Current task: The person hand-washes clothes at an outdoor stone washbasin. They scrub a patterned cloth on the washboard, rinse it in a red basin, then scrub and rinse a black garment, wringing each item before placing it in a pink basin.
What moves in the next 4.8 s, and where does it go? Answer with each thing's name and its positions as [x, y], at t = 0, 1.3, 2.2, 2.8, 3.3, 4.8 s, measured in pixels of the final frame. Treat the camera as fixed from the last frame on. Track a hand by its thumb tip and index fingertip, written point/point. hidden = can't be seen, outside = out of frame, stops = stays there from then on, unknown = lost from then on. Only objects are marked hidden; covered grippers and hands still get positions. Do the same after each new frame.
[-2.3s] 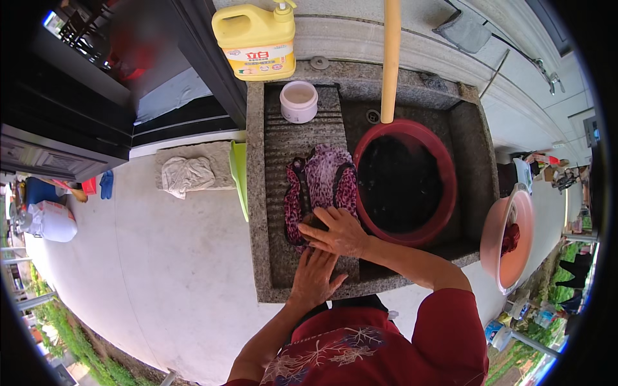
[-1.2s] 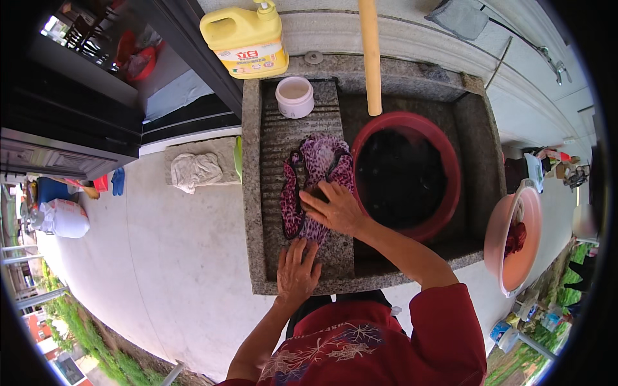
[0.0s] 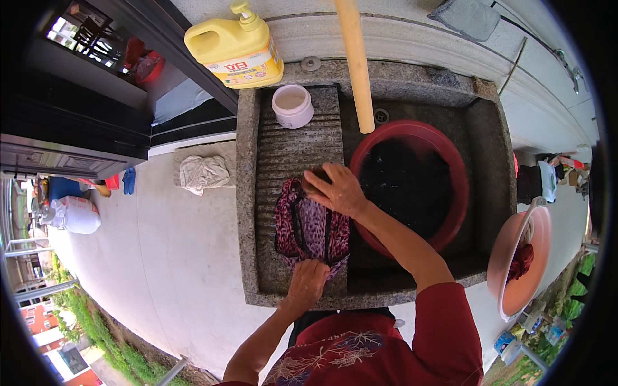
pink and purple leopard-print cloth: [312, 224] [317, 230] [329, 218] [315, 231] [317, 229] [302, 224]
wooden scrub brush: [317, 180] [395, 192] [315, 252] [393, 194] [330, 183] [300, 208]
left hand: [326, 274]/[326, 273] [304, 266]/[284, 253] [326, 280]/[333, 272] [297, 265]/[281, 252] [316, 266]/[312, 255] [328, 282]/[319, 253]
right hand: [313, 194]/[309, 174] [390, 194]/[399, 181] [311, 249]/[296, 235] [384, 196]/[396, 182] [325, 198]/[326, 175] [294, 215]/[287, 194]

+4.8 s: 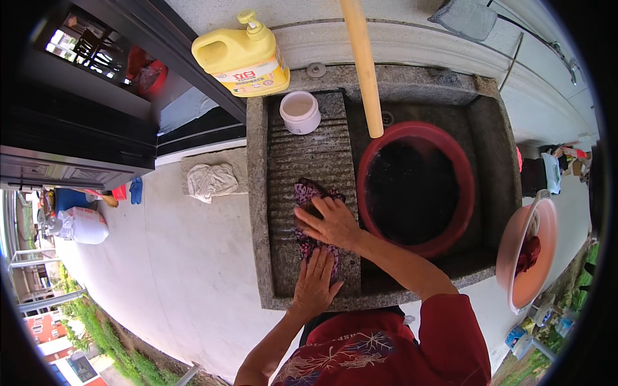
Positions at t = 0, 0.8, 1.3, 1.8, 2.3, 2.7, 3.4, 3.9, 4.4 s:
wooden scrub brush: [313, 211] [309, 210] [299, 242] [335, 191] [363, 194] [354, 173] [304, 203] [315, 183] [317, 142]
left hand: [342, 283]/[332, 255] [327, 278]/[318, 254] [322, 280]/[319, 274] [314, 240]/[304, 230] [268, 240]/[272, 237] [305, 265]/[293, 248] [330, 286]/[325, 263] [332, 286]/[328, 263] [315, 276]/[311, 268]
right hand: [308, 219]/[300, 198] [309, 223]/[301, 203] [300, 229]/[291, 212] [323, 175]/[331, 155] [363, 169]/[356, 154] [338, 172]/[348, 148] [303, 211]/[294, 195] [311, 198]/[303, 182] [305, 189]/[299, 173]

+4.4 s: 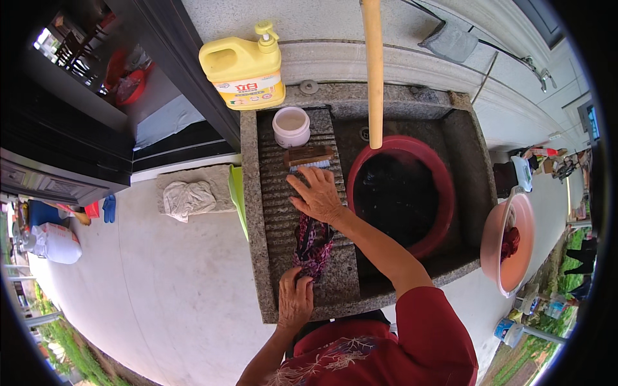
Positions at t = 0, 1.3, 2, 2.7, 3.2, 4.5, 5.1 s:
pink and purple leopard-print cloth: [313, 245] hidden hidden [311, 221] [314, 223] [310, 216] [302, 224]
left hand: [313, 286]/[309, 278] [295, 200]/[287, 202] [319, 230]/[307, 223] [307, 189]/[301, 189] [308, 189]/[301, 193] [306, 182]/[298, 184] [280, 215]/[291, 209]
right hand: [297, 201]/[292, 185] [302, 191]/[305, 190] [309, 223]/[313, 220] [313, 187]/[315, 182] [315, 189]/[320, 182] [310, 182]/[318, 179] [311, 227]/[306, 218]

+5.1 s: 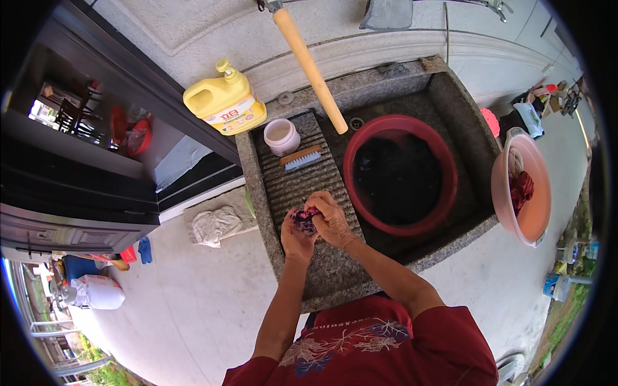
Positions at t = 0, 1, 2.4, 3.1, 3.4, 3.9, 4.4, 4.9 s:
pink and purple leopard-print cloth: [305, 220] [314, 199] [386, 181] [382, 189] [369, 193] [371, 198] [384, 194] [368, 196]
left hand: [286, 217]/[294, 210] [278, 189]/[287, 184] [370, 189]/[365, 188] [372, 183]/[381, 179] [373, 188]/[378, 181] [370, 193]/[376, 190] [376, 193]/[376, 194] [355, 196]/[364, 195]
right hand: [312, 220]/[304, 213] [344, 174]/[344, 172] [405, 180]/[407, 172] [382, 215]/[381, 206] [390, 194]/[391, 193] [385, 189]/[382, 191] [378, 219]/[374, 213] [382, 192]/[384, 191]

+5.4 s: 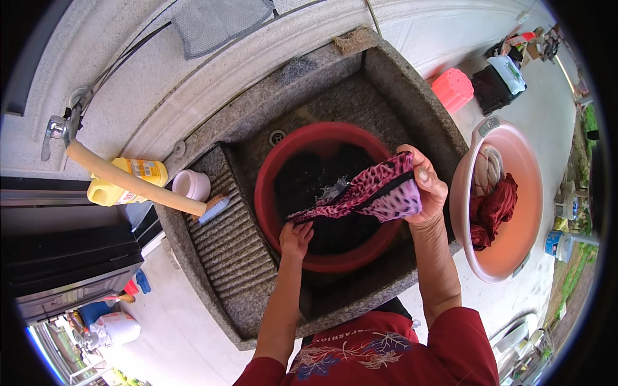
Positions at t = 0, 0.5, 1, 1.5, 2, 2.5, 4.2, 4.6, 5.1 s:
pink and purple leopard-print cloth: [367, 193] [325, 203] [318, 207] [310, 192] [315, 196] [325, 197] [291, 230] [299, 214] [318, 205]
left hand: [290, 220]/[297, 218] [298, 222]/[305, 217] [276, 222]/[285, 215] [294, 223]/[293, 218] [296, 194]/[286, 193] [293, 199]/[295, 202] [274, 197]/[301, 204] [284, 204]/[297, 210] [301, 209]/[288, 209]
right hand: [419, 171]/[401, 158] [347, 195]/[344, 184] [350, 168]/[343, 161] [359, 200]/[358, 195] [335, 203]/[339, 192] [314, 212]/[317, 207] [279, 280]/[280, 270] [273, 226]/[286, 230] [342, 186]/[343, 178]

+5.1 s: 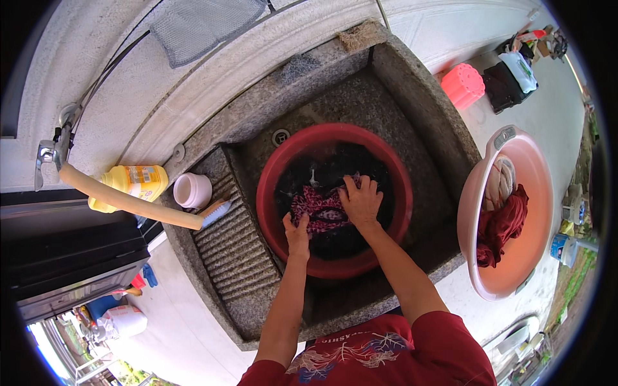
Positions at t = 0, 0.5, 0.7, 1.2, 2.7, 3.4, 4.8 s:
pink and purple leopard-print cloth: [323, 207] [313, 200] [301, 227] [301, 227] [321, 180] [305, 204] [331, 187]
left hand: [305, 212]/[293, 210] [287, 214]/[309, 210] [284, 210]/[304, 207] [296, 217]/[310, 216] [283, 191]/[286, 186] [285, 203]/[304, 204] [313, 194]/[309, 189]
right hand: [348, 189]/[349, 181] [303, 238]/[307, 231] [281, 272]/[288, 271] [281, 238]/[293, 245] [346, 146]/[344, 152] [277, 230]/[293, 232] [343, 175]/[348, 172]

